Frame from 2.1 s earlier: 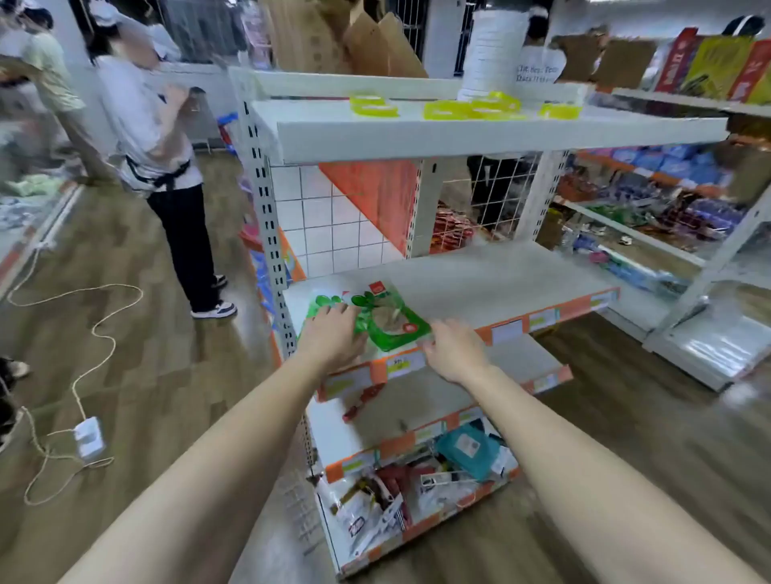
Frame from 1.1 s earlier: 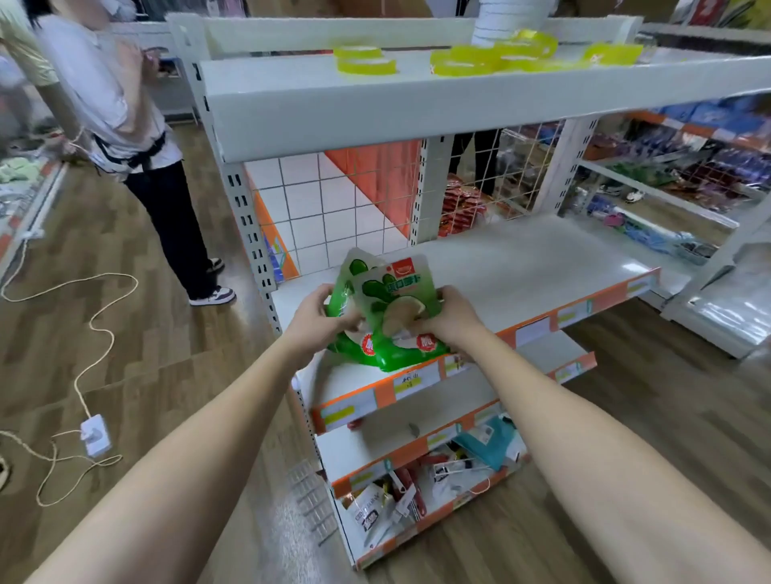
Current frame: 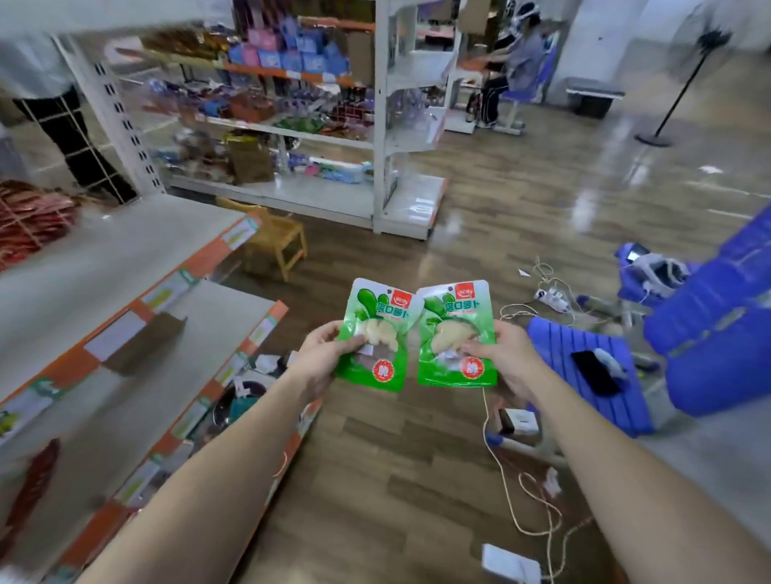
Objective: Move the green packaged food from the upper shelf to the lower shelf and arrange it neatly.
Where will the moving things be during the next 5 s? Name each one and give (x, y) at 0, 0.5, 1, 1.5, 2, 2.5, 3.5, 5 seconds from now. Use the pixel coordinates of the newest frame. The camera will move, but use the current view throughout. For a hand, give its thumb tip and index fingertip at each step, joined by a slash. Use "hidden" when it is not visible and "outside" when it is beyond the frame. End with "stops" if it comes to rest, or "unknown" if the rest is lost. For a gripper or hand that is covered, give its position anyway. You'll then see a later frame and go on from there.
green radish snack pouch: (378, 335) (364, 267) (352, 210) (361, 172) (340, 143) (313, 118) (292, 97) (285, 143)
green radish snack pouch: (455, 334) (422, 262) (397, 200) (398, 159) (372, 134) (339, 113) (313, 90) (299, 144)
left hand: (366, 344)/(364, 333) (357, 279)/(355, 270) (345, 219)/(342, 214) (355, 179)/(352, 176) (336, 149)/(332, 149) (310, 124)/(307, 122) (289, 99)/(285, 102) (283, 145)/(283, 145)
right hand: (459, 354)/(462, 335) (424, 280)/(427, 266) (399, 217)/(402, 209) (401, 174)/(401, 169) (375, 145)/(375, 144) (342, 122)/(344, 123) (317, 99)/(316, 98) (300, 151)/(304, 150)

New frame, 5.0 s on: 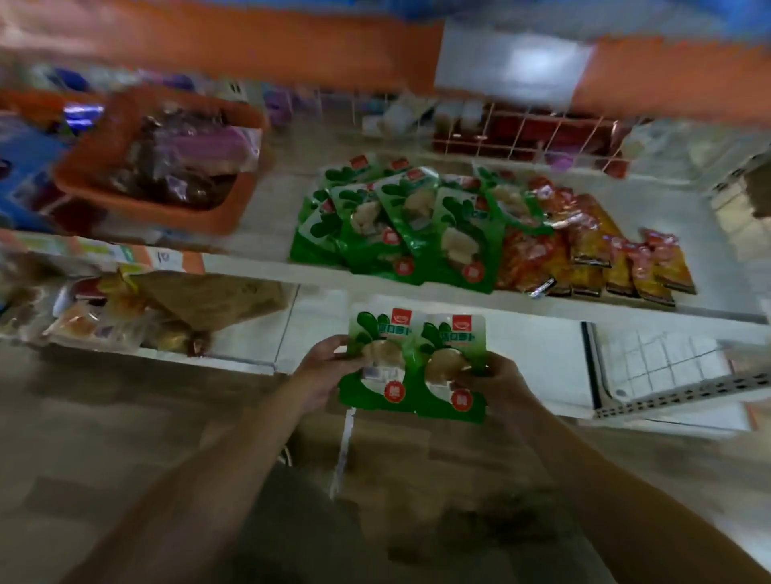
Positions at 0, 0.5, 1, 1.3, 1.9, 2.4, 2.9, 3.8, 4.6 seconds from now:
green radish snack pouch: (381, 359) (375, 342) (356, 325) (349, 321) (344, 310) (345, 304) (346, 286) hidden (345, 275)
green radish snack pouch: (451, 366) (419, 352) (409, 344) (389, 328) (374, 315) (375, 316) (378, 316) (337, 292) (339, 298)
left hand: (371, 361)/(365, 345) (368, 350)/(363, 339) (347, 333)/(341, 318) (343, 329)/(335, 312) (338, 313)/(329, 300) (344, 316)/(348, 306) (336, 305)/(352, 284) (316, 301)/(321, 282) (321, 307)/(325, 290)
right hand: (453, 383)/(457, 362) (427, 358)/(429, 344) (420, 343)/(420, 329) (397, 330)/(399, 319) (381, 319)/(382, 311) (384, 319)/(386, 311) (387, 318)/(390, 311) (340, 292)/(346, 284) (347, 299)/(362, 292)

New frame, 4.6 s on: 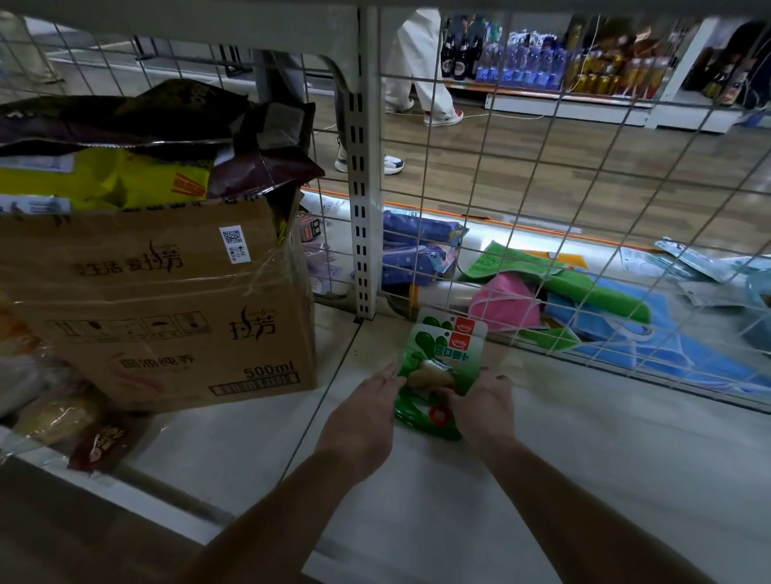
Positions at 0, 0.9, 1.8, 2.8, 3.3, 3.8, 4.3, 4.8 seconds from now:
green radish snack pouch: (435, 383) hidden hidden (499, 428) stops
left hand: (391, 397)/(404, 359) (717, 517)/(625, 373) unknown
right hand: (443, 389)/(472, 379) outside unknown

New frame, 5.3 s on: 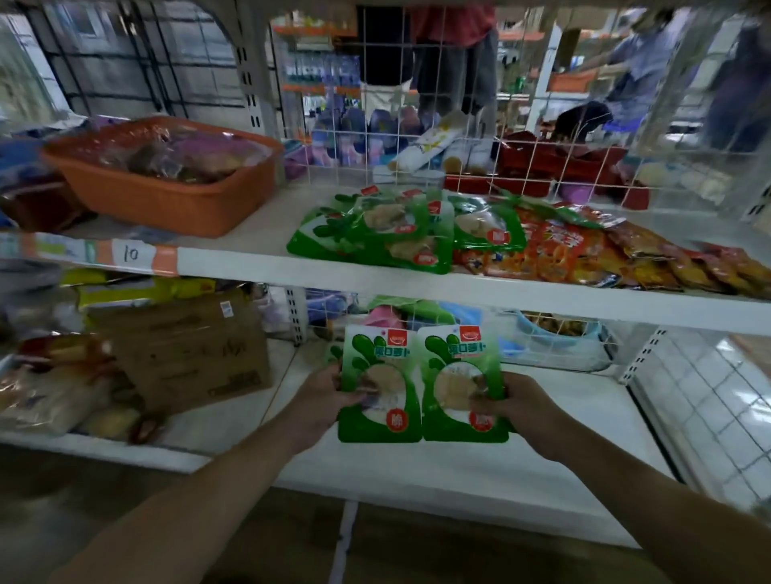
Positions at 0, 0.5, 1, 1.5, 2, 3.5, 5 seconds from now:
green radish snack pouch: (381, 384) (353, 372) (333, 383) (335, 378) (330, 383) (338, 362) (338, 362)
green radish snack pouch: (463, 383) (405, 372) (381, 393) (383, 397) (362, 388) (332, 401) (332, 401)
left hand: (370, 400)/(372, 374) (344, 382)/(347, 364) (321, 385)/(328, 375) (326, 375)/(328, 370) (325, 382)/(321, 377) (318, 377)/(315, 366) (416, 320)/(400, 289)
right hand: (469, 407)/(466, 385) (406, 388)/(406, 374) (380, 407)/(384, 397) (384, 412)/(387, 402) (364, 401)/(368, 392) (351, 402)/(370, 386) (449, 327)/(458, 309)

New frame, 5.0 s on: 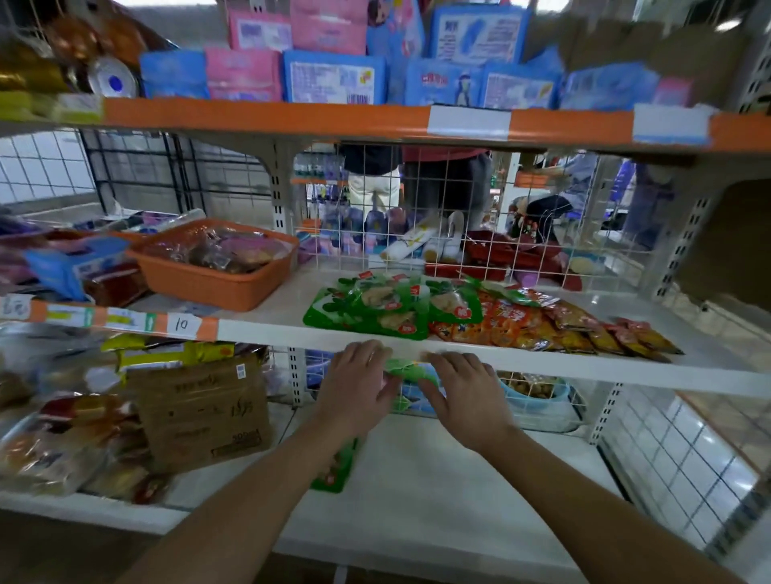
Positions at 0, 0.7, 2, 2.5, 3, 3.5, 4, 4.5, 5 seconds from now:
green radish snack pouch: (376, 295) (371, 286) (370, 289) (391, 298) (404, 362) (382, 423) (349, 416) (327, 417) (320, 432)
green radish snack pouch: (393, 319) (395, 315) (427, 293) (464, 299) (491, 359) (456, 439) (403, 432) (372, 430) (369, 448)
left hand: (400, 372)/(389, 350) (377, 285)/(365, 303) (368, 303)/(361, 289) (375, 320)/(378, 303) (385, 379)/(386, 356) (366, 441)/(371, 423) (340, 443)/(335, 423) (324, 444)/(321, 433) (318, 463)/(313, 450)
right hand: (423, 377)/(432, 365) (385, 305)/(424, 317) (423, 314)/(428, 295) (468, 324)/(467, 301) (494, 383)/(488, 356) (461, 460)/(458, 438) (409, 456)/(411, 439) (377, 450)/(380, 436) (377, 468)/(380, 458)

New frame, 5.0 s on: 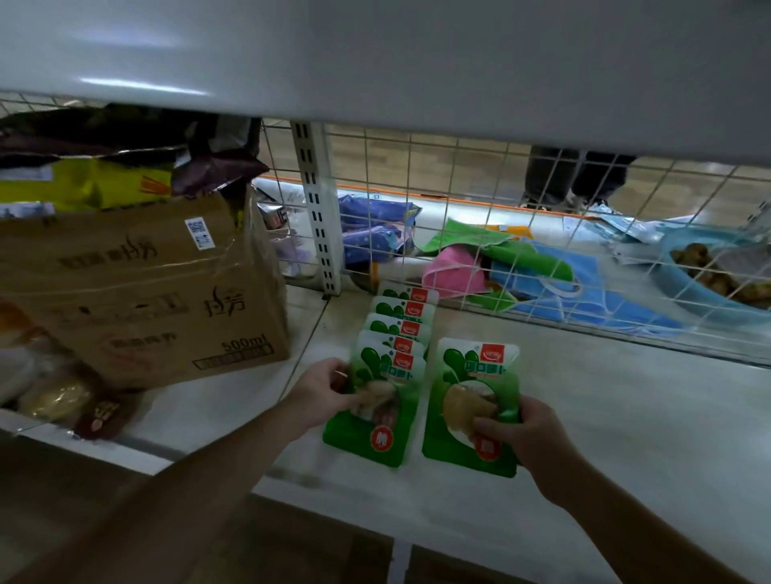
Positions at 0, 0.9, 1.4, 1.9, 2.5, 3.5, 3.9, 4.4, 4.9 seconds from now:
green radish snack pouch: (377, 407) (348, 393) (348, 393) (348, 393) (348, 393) hidden hidden hidden hidden
green radish snack pouch: (472, 406) (397, 419) (354, 432) (355, 439) (365, 461) (365, 461) hidden hidden hidden
left hand: (366, 401)/(356, 376) (351, 387)/(334, 358) (331, 379)/(320, 354) (334, 382)/(324, 355) (409, 369)/(398, 344) outside unknown
right hand: (473, 425)/(477, 405) (404, 435)/(410, 415) (366, 445)/(391, 423) (371, 450)/(397, 429) (461, 399)/(491, 364) outside unknown

